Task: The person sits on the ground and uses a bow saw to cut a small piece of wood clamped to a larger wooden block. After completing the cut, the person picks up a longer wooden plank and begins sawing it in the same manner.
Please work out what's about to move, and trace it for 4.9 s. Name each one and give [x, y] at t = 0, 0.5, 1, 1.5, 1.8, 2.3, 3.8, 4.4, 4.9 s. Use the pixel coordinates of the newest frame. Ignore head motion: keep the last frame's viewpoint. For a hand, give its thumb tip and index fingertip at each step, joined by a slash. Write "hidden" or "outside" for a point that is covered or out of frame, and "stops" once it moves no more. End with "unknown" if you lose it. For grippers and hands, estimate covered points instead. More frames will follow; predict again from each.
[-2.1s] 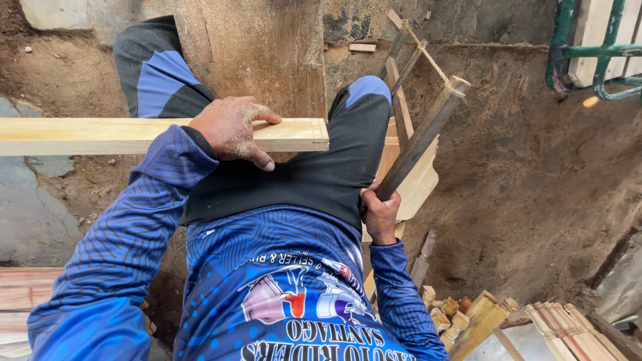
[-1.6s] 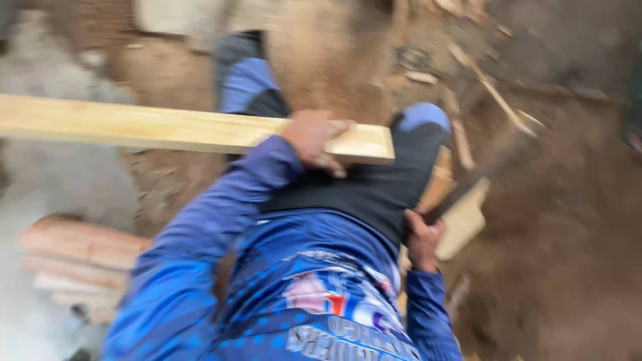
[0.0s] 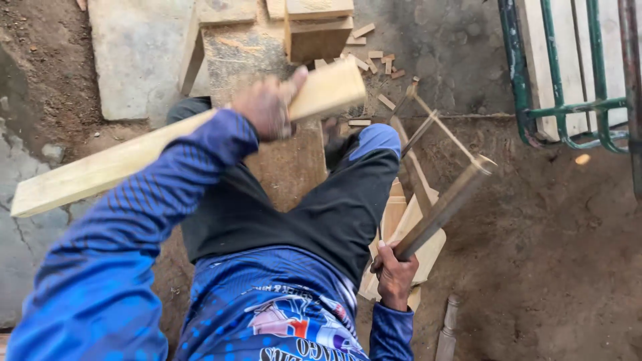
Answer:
long pale wooden plank: [166, 145] [173, 65] [172, 53] [188, 35] [192, 40] [189, 46] [178, 43] [205, 42] [195, 45]
wooden-framed bow saw: [419, 180] [491, 142] [539, 131] [616, 158] [577, 131] [513, 89] [486, 80] [470, 67] [470, 65]
left hand: [289, 128]/[301, 70] [286, 82]/[309, 23] [311, 54]/outside [342, 35]/outside [327, 45]/[347, 11] [304, 55]/[330, 7] [324, 58]/outside [331, 65]/[329, 13] [320, 61]/[307, 38]
right hand: [382, 242]/[386, 249] [420, 233]/[430, 234] [438, 230]/[452, 230] [455, 248]/[469, 245] [437, 219]/[452, 214] [421, 171]/[427, 169] [414, 151]/[417, 154] [413, 143]/[412, 147] [429, 133]/[413, 141]

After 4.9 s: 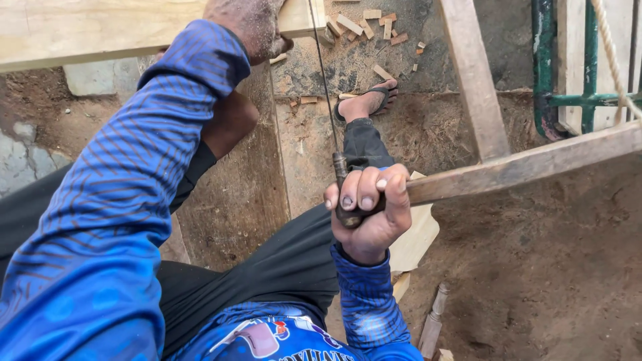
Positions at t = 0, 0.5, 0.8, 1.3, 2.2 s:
long pale wooden plank: [115, 28] [113, 29] [113, 32] [121, 39] [120, 45]
wooden-framed bow saw: [475, 90] [475, 101] [476, 130] [478, 145] [465, 90]
left hand: [291, 45]/[275, 13] [288, 34]/[271, 21] [286, 37]/[270, 23] [290, 40]/[276, 28] [294, 47]/[272, 31]
right hand: [406, 180]/[384, 187] [392, 190]/[377, 194] [398, 233]/[384, 237] [402, 269]/[390, 272] [393, 199]/[382, 209]

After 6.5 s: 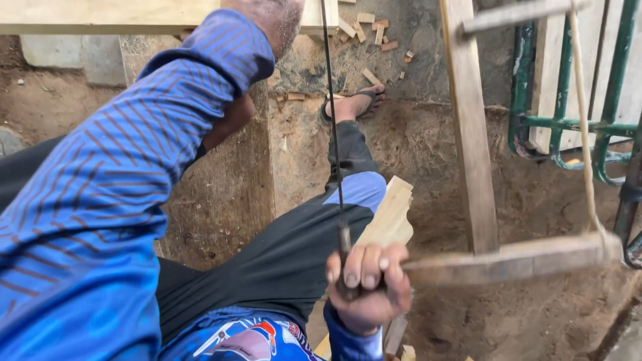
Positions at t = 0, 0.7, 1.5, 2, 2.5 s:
long pale wooden plank: [125, 15] [134, 14] [130, 17] [125, 8] outside
wooden-framed bow saw: [471, 135] [470, 111] [462, 62] [457, 98] [464, 46]
right hand: [399, 262]/[386, 264] [396, 216]/[381, 218] [378, 124]/[368, 138] [378, 208]/[362, 218] [370, 97]/[359, 113]

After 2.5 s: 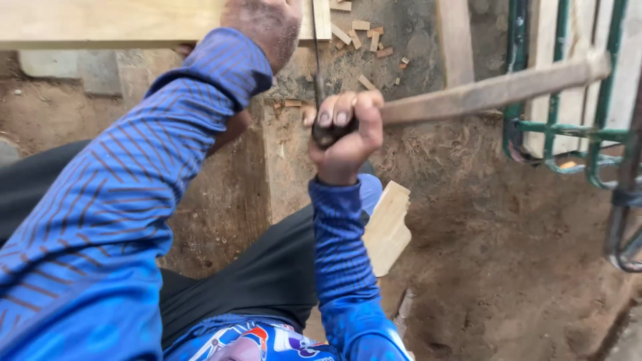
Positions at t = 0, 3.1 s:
wooden-framed bow saw: [457, 60] [515, 153]
right hand: [367, 110]/[357, 126] [400, 260]/[392, 254]

